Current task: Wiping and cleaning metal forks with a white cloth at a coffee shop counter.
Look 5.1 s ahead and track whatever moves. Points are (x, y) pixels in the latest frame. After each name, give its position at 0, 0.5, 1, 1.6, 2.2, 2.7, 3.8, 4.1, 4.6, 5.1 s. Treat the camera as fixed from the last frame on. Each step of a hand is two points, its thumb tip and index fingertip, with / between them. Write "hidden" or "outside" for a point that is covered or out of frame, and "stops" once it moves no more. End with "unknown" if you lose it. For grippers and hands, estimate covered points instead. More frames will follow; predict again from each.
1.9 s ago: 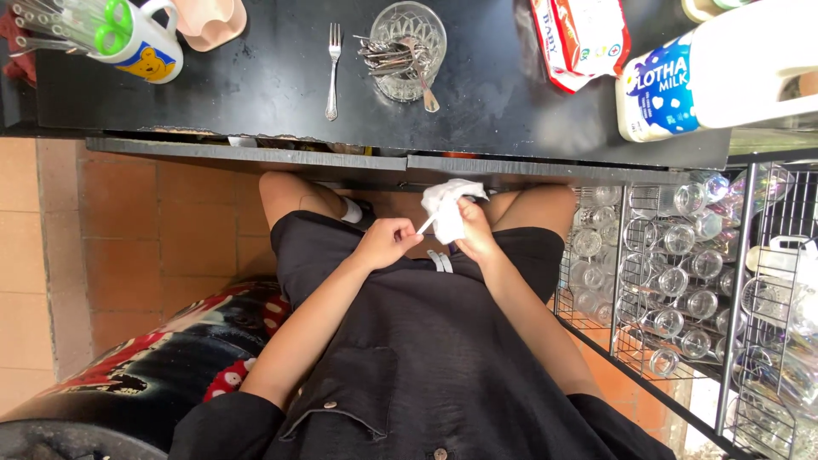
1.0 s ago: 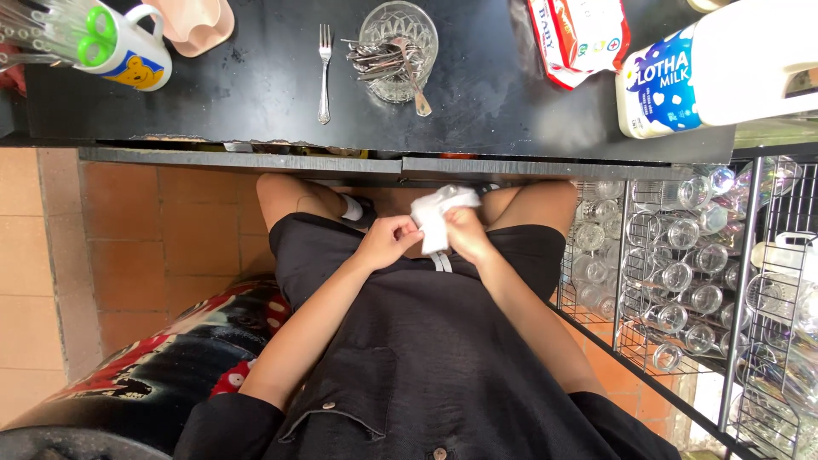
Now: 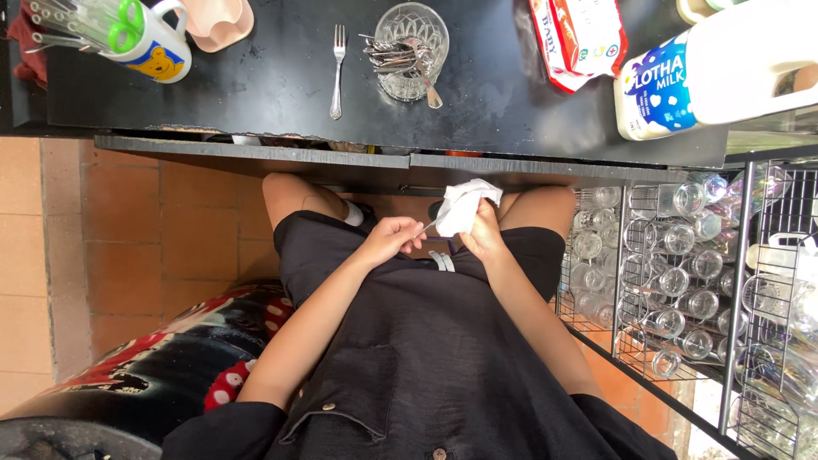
white cloth: (464, 204) (461, 206) (453, 208) (449, 210) (466, 209) (460, 216) (456, 207) (445, 211) (468, 203) (463, 207)
right hand: (457, 203)/(457, 196) (455, 204)/(451, 197) (458, 202)/(448, 205) (462, 205)/(448, 205) (460, 204)/(459, 199) (445, 217)/(449, 207) (453, 203)/(446, 200) (447, 206)/(435, 207) (468, 199)/(462, 197) (466, 199)/(458, 195)

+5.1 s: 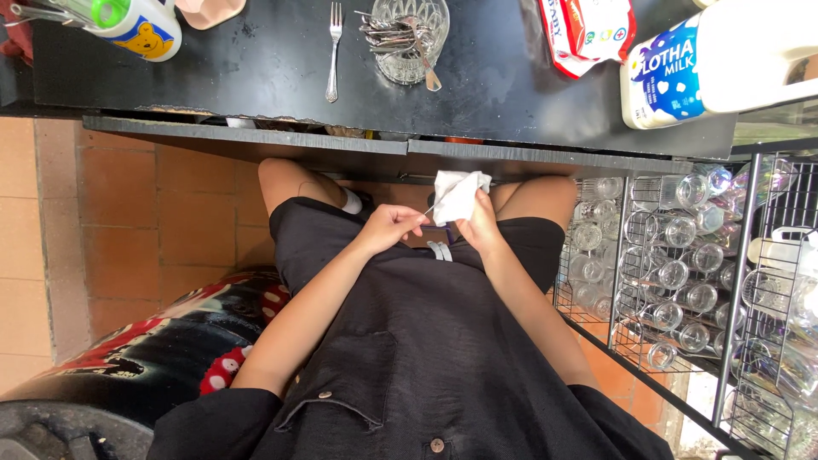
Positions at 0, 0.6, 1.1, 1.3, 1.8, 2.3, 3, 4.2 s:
white cloth: (459, 194) (452, 196) (450, 199) (467, 192) (457, 210) (451, 210) (447, 208) (458, 195)
square-tipped metal spoon: (431, 210) (426, 210) (423, 216) (422, 201) (303, 76) (344, 48) stops
slim metal utensil: hidden hidden hidden hidden hidden hidden outside (430, 212)
left hand: (423, 220)/(429, 223) (422, 219)/(420, 219) (419, 217)/(418, 218) (401, 217)/(398, 219) (285, 113)/(280, 118) (320, 53)/(317, 35) outside (423, 220)/(429, 226)
right hand: (462, 186)/(454, 183) (450, 195)/(443, 187) (448, 194)/(442, 185) (471, 185)/(466, 174) (453, 207)/(448, 197) (451, 204)/(441, 203) (444, 203)/(436, 204) (451, 193)/(446, 186)

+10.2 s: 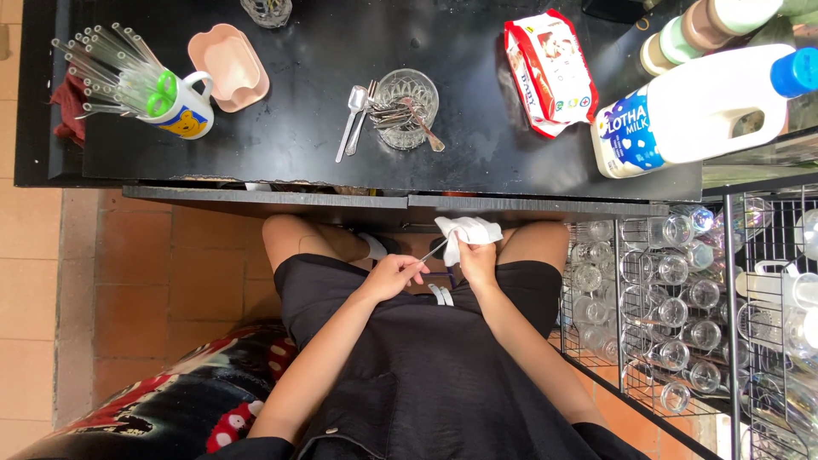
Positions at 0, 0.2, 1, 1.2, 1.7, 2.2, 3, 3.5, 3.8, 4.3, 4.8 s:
white cloth: (465, 235) (463, 234) (456, 241) (453, 241) (441, 243) (450, 242) (461, 238) (454, 239) stops
right hand: (457, 232)/(456, 228) (453, 233)/(454, 227) (454, 241)/(449, 233) (454, 236)/(444, 241) (446, 238)/(437, 242) (451, 238)/(444, 236) (461, 228)/(452, 228) (453, 230)/(445, 236) (456, 229)/(450, 241) (456, 230)/(442, 233) (451, 235)/(443, 239)

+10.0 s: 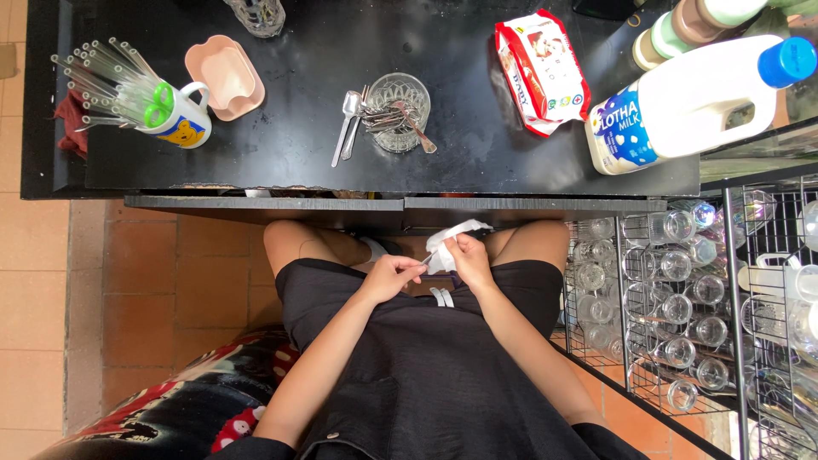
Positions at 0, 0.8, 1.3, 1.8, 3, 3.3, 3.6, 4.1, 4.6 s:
white cloth: (450, 241) (456, 239) (464, 238) (462, 236) (455, 240) (450, 240) (448, 240) (470, 233) (453, 241)
right hand: (447, 238)/(442, 244) (445, 241)/(441, 241) (450, 237)/(451, 229) (449, 239)/(448, 233) (453, 235)/(451, 245) (439, 246)/(432, 246) (437, 247)/(430, 247) (455, 233)/(455, 227) (460, 229)/(451, 243)

